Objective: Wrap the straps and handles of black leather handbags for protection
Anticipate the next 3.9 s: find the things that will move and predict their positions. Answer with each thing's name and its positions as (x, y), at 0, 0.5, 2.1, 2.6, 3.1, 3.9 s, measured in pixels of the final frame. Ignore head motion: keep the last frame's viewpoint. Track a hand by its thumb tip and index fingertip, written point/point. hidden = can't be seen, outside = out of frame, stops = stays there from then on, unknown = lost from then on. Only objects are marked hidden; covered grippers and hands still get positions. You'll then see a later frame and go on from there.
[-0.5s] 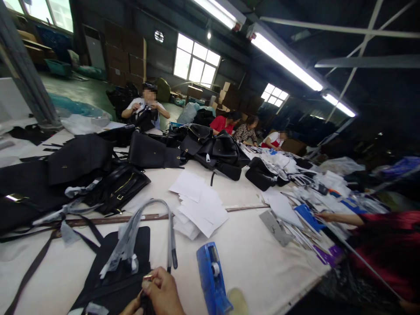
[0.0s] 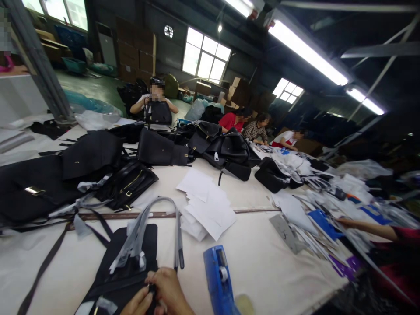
black backpack with long gray-wrapped handles: (123, 276) outside hidden hidden (116, 277) outside
white wrapping paper sheet: hidden hidden hidden (169, 193) (167, 242) outside
right hand: (151, 270)/(152, 281) (184, 271)/(183, 284) (156, 192)/(159, 187) (159, 190)/(159, 188) (172, 224)/(172, 224) (163, 289)/(157, 287)

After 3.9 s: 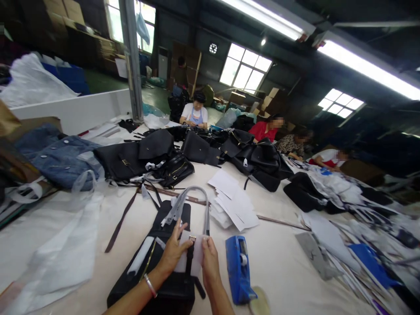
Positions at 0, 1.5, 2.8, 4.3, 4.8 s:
black backpack with long gray-wrapped handles: (157, 262) (169, 258) (167, 259) stops
left hand: (192, 238)/(184, 220) (197, 240)/(200, 240) (204, 244)/(207, 238) (205, 249)/(202, 241) (205, 248)/(205, 244)
right hand: (205, 239)/(199, 239) (201, 238)/(199, 232) (213, 237)/(207, 232) (203, 240)/(203, 245) (207, 243)/(202, 246)

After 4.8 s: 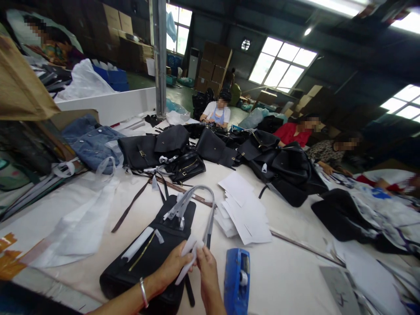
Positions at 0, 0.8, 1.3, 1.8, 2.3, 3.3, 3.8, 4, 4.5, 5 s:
black backpack with long gray-wrapped handles: (152, 255) (153, 257) (154, 256) (156, 257) (167, 258) (164, 261) (158, 261) (155, 261) (160, 257) (160, 256)
white wrapping paper sheet: (188, 257) (192, 254) (199, 252) (202, 258) (193, 268) (194, 272) (193, 268) (193, 267) (192, 264) (191, 262)
left hand: (196, 255)/(198, 250) (196, 253)/(196, 251) (188, 264)/(202, 248) (197, 272)/(205, 255) (205, 260)/(200, 262) (206, 264)/(200, 264) (205, 260)/(199, 262) (204, 259)/(199, 261) (202, 257)/(201, 258) (202, 253)/(200, 255)
right hand: (199, 250)/(194, 252) (201, 249)/(197, 251) (201, 252)/(200, 259) (207, 251)/(203, 260) (246, 286)/(241, 285) outside (231, 308)/(225, 310) (213, 262)/(206, 261) (208, 255)/(209, 242) (207, 252)/(206, 245)

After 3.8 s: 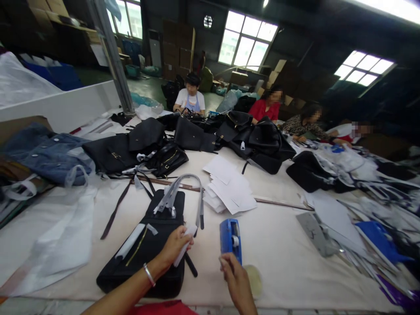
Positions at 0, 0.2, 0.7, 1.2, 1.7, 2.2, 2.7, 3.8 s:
white wrapping paper sheet: (185, 243) (185, 242) (184, 241) (184, 239) (184, 240) (182, 238) (176, 239) (178, 240)
left hand: (195, 234)/(191, 238) (194, 233)/(191, 236) (191, 232)/(191, 233) (192, 229)/(191, 232) (183, 234)/(188, 241) (184, 235)/(187, 241) (179, 235)/(182, 241) (186, 242)/(186, 237)
right hand: (224, 264)/(220, 267) (201, 233)/(196, 234) (198, 230)/(198, 219) (197, 228)/(196, 223) (195, 230)/(194, 225) (184, 240)/(183, 235) (180, 249)/(181, 235) (186, 241)/(185, 238)

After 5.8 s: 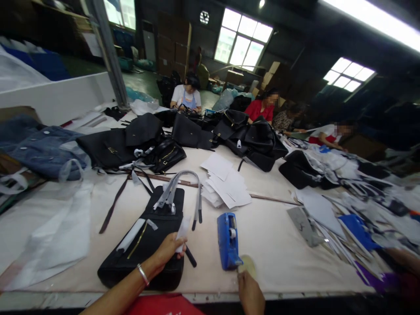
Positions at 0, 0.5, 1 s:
left hand: (188, 235)/(186, 240) (185, 236)/(185, 235) (187, 232)/(190, 228)
right hand: (240, 267)/(239, 276) (189, 231)/(184, 232) (186, 229)/(189, 222)

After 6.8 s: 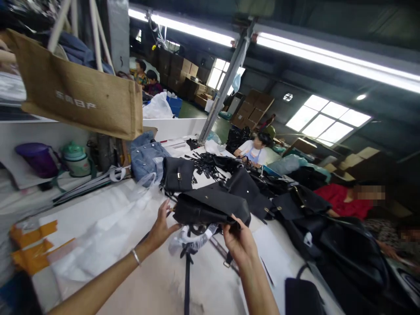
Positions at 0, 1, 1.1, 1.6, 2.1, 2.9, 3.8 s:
black backpack with short wrapped handle: (211, 208) outside outside outside outside outside outside
left hand: (178, 224)/(169, 202) (153, 283)/(160, 264) (153, 283)/(161, 263) (145, 290)/(152, 271) (139, 294)/(137, 294) (144, 309)/(146, 301) (183, 296)/(190, 290)
right hand: (232, 217)/(235, 216) (182, 314)/(182, 314) (170, 311)/(181, 297) outside/(203, 299) outside outside outside

